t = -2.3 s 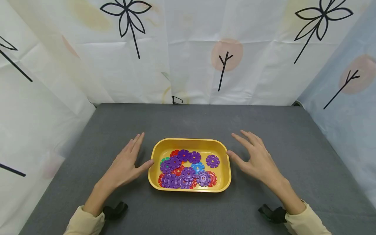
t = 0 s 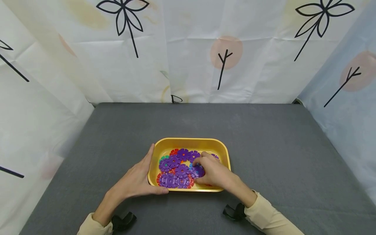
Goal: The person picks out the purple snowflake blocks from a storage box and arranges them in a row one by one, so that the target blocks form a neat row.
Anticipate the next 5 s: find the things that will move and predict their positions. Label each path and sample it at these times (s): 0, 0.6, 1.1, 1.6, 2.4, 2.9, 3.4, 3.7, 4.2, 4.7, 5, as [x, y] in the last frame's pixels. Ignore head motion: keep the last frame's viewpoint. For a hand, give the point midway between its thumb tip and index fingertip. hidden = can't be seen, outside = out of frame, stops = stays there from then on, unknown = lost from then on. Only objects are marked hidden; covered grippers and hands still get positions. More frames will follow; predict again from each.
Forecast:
purple snowflake block: [198, 171] [197, 169] [198, 136] [186, 122] [189, 129] stops
right hand: [193, 176] [192, 171] [192, 138] [181, 123] [186, 129] [188, 128] [177, 127] [167, 143] [169, 162] [168, 165] [167, 166]

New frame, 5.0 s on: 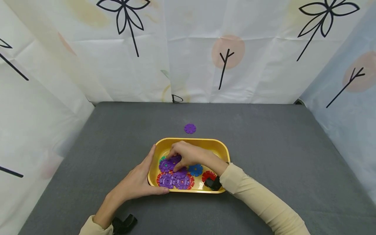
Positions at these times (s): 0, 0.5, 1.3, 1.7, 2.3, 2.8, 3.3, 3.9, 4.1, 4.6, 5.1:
purple snowflake block: [175, 162] [174, 163] [175, 165] [175, 165] [174, 159] [200, 128] [213, 123] [212, 130] [212, 131] [205, 129] [203, 129]
right hand: [168, 166] [169, 168] [170, 171] [170, 170] [170, 164] [193, 132] [208, 125] [208, 131] [211, 132] [205, 130] [206, 126]

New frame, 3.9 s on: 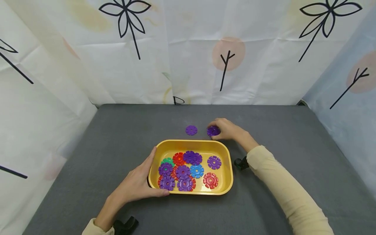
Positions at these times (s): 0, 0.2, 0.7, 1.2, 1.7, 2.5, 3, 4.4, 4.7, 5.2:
purple snowflake block: [213, 131] [213, 132] [206, 131] stops
purple snowflake block: [183, 172] [183, 172] [183, 172] [183, 172] [183, 172] [183, 171] [183, 172] [221, 128] [220, 130] [219, 132]
right hand: [209, 133] [212, 133] [206, 131] [207, 128] [197, 140] [178, 171] [178, 175] [218, 129] [217, 131] [218, 132]

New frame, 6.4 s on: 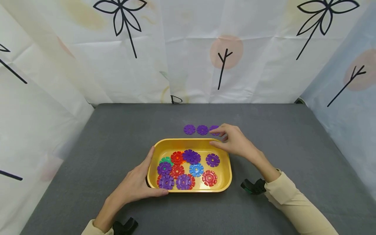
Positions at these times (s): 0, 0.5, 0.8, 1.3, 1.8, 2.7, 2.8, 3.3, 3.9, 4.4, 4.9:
purple snowflake block: [189, 155] [189, 155] [189, 157] [191, 163] [190, 163] [199, 146] [202, 143] [221, 129] [228, 129] stops
right hand: [210, 139] [190, 158] [185, 162] [186, 167] [188, 167] [198, 148] [201, 145] [221, 131] [227, 130] stops

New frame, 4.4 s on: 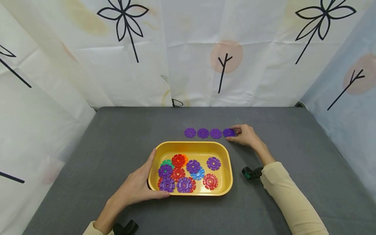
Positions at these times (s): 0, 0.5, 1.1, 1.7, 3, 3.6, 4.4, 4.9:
left hand: [161, 170] [161, 170] [161, 169] [162, 169] [167, 161] [170, 162] [172, 141] [172, 141]
right hand: [228, 134] [229, 134] [227, 133] [207, 140] [191, 168] [190, 168] [190, 163] [190, 161]

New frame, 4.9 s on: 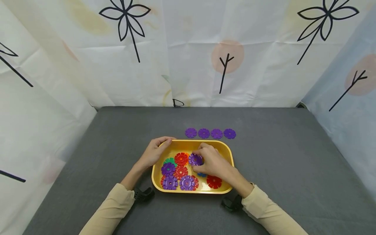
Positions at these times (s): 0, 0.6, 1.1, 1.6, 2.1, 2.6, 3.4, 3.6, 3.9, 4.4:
purple snowflake block: [196, 159] [212, 142] [231, 131] [244, 131] [244, 133] stops
right hand: [191, 162] [208, 143] [229, 132] [241, 131] [241, 133] [240, 134] [210, 142] [205, 150] [202, 159] [201, 164]

